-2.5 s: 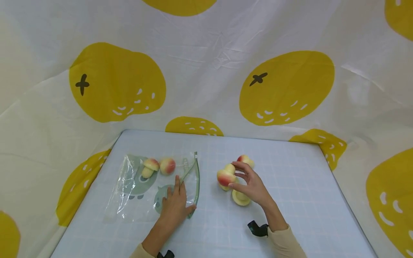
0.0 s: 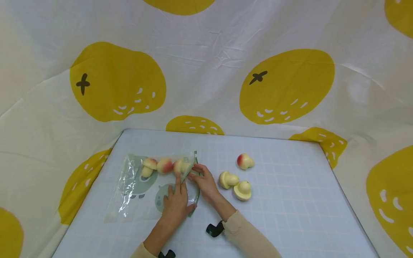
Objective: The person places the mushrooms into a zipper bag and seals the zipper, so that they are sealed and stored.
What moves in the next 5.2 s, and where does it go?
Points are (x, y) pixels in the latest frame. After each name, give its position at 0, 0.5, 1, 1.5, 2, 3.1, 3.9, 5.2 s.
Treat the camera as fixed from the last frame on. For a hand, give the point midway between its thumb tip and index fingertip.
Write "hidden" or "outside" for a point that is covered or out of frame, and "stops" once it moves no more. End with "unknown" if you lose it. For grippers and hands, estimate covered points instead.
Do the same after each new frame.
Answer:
red-tipped cream mushroom: (182, 167) (170, 169) stops
right hand: (192, 172) (185, 172) (181, 173) (191, 172) (201, 172) (237, 172) (246, 180) (248, 185)

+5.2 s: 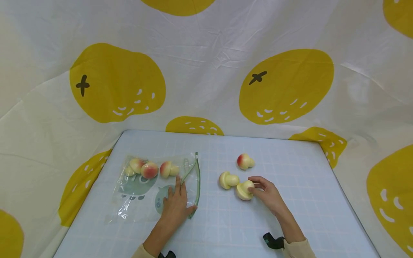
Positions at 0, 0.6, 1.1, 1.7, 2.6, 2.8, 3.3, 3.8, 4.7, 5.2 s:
red-tipped cream mushroom: (245, 190) (247, 188) (240, 181) (215, 176) (195, 179) (194, 176) (190, 173) (188, 171) (179, 170) (175, 170)
right hand: (248, 185) (252, 184) (248, 179) (221, 173) (198, 175) (197, 174) (194, 172) (194, 171) (189, 177) (183, 176)

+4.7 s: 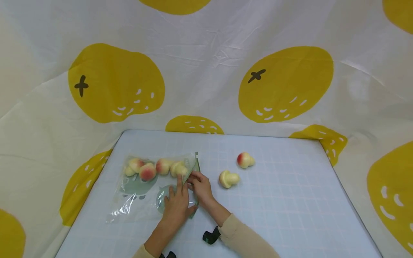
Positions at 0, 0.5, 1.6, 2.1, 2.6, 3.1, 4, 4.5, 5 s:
right hand: (189, 176) (183, 175) (195, 177) (208, 174) (221, 172) (237, 168) (238, 175) stops

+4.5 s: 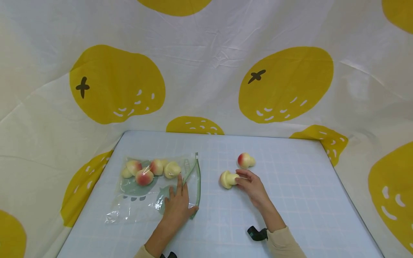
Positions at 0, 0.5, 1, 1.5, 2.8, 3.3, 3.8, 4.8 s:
red-tipped cream mushroom: (229, 179) (230, 180) (224, 177) (215, 175) (191, 173) (186, 171) (176, 165) (174, 165)
right hand: (236, 177) (236, 178) (232, 176) (222, 173) (197, 172) (195, 173) (186, 175) (197, 175)

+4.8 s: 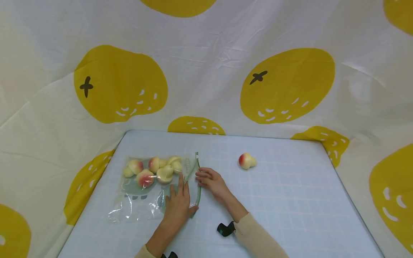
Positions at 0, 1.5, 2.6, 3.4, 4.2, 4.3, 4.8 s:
red-tipped cream mushroom: (247, 161) (247, 161) (247, 161) (245, 160) (227, 164) (223, 166) (209, 170)
right hand: (198, 175) (256, 152) (252, 161) (250, 163) (231, 167) (227, 168) (213, 172)

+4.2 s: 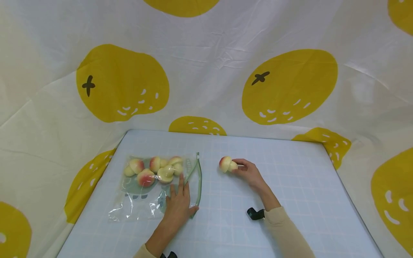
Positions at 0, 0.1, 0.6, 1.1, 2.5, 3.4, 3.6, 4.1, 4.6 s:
red-tipped cream mushroom: (228, 165) (224, 166) (210, 170) (202, 174) (186, 170) (172, 174) (171, 175) (164, 180) (164, 180)
right hand: (232, 168) (228, 169) (214, 172) (205, 175) (192, 172) (185, 171) (185, 172) (179, 179) (189, 177)

